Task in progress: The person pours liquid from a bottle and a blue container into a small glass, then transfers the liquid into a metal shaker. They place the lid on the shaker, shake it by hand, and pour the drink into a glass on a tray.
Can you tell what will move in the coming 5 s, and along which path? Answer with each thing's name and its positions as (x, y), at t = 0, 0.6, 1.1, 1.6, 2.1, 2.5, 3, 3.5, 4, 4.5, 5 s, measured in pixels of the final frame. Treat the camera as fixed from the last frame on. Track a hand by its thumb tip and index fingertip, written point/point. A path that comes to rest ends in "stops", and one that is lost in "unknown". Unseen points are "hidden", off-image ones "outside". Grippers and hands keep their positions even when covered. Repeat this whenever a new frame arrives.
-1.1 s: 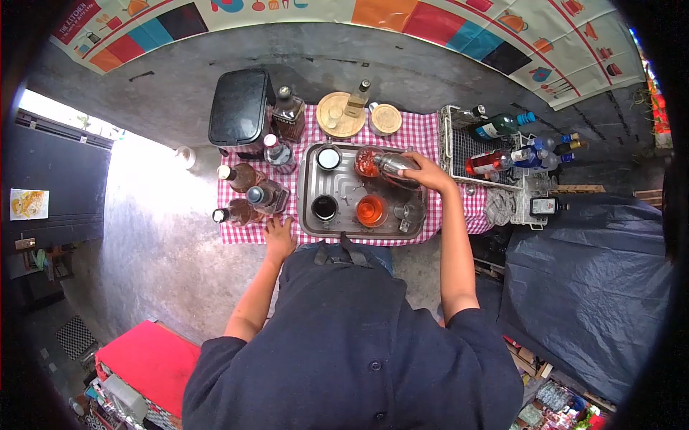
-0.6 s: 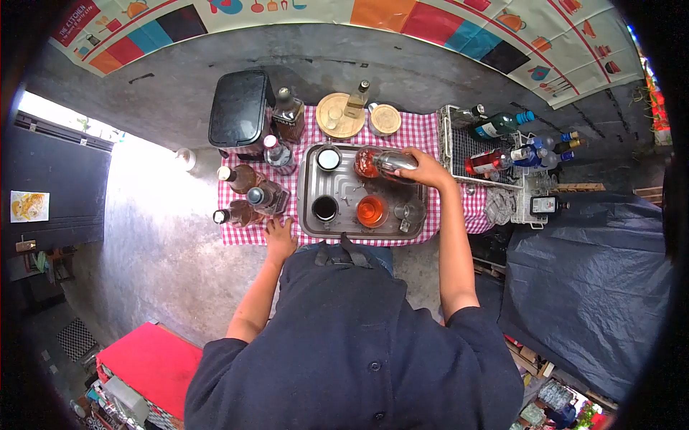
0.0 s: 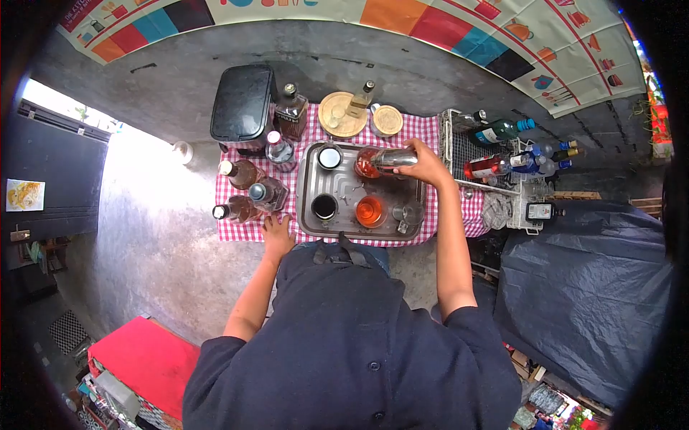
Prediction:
metal cocktail shaker: (395, 159) (389, 156) (382, 158) (384, 153) (409, 153) (439, 171) (464, 213) (473, 212) (482, 216) (495, 208) (495, 203)
small metal shaker cap: (469, 193) (469, 193) (469, 193) (469, 193) (469, 193) (469, 193) (469, 193) (469, 193) (477, 199) (511, 209) (503, 199)
left hand: (293, 234)/(288, 216) (292, 234)/(287, 216) (293, 233)/(287, 215) (294, 234)/(288, 217) (294, 235)/(286, 218) (308, 235)/(305, 229) (478, 229)/(468, 197) (479, 224)/(471, 199) (489, 228)/(481, 201) (496, 219)/(497, 195) (489, 211)/(493, 188)
right hand: (397, 171)/(406, 144) (392, 166)/(395, 141) (386, 170)/(387, 142) (386, 164)/(387, 139) (412, 160)/(422, 144) (460, 179)/(448, 172) (477, 213)/(460, 208) (461, 200)/(473, 190) (472, 201)/(477, 194) (506, 216)/(512, 204) (500, 207)/(505, 194)

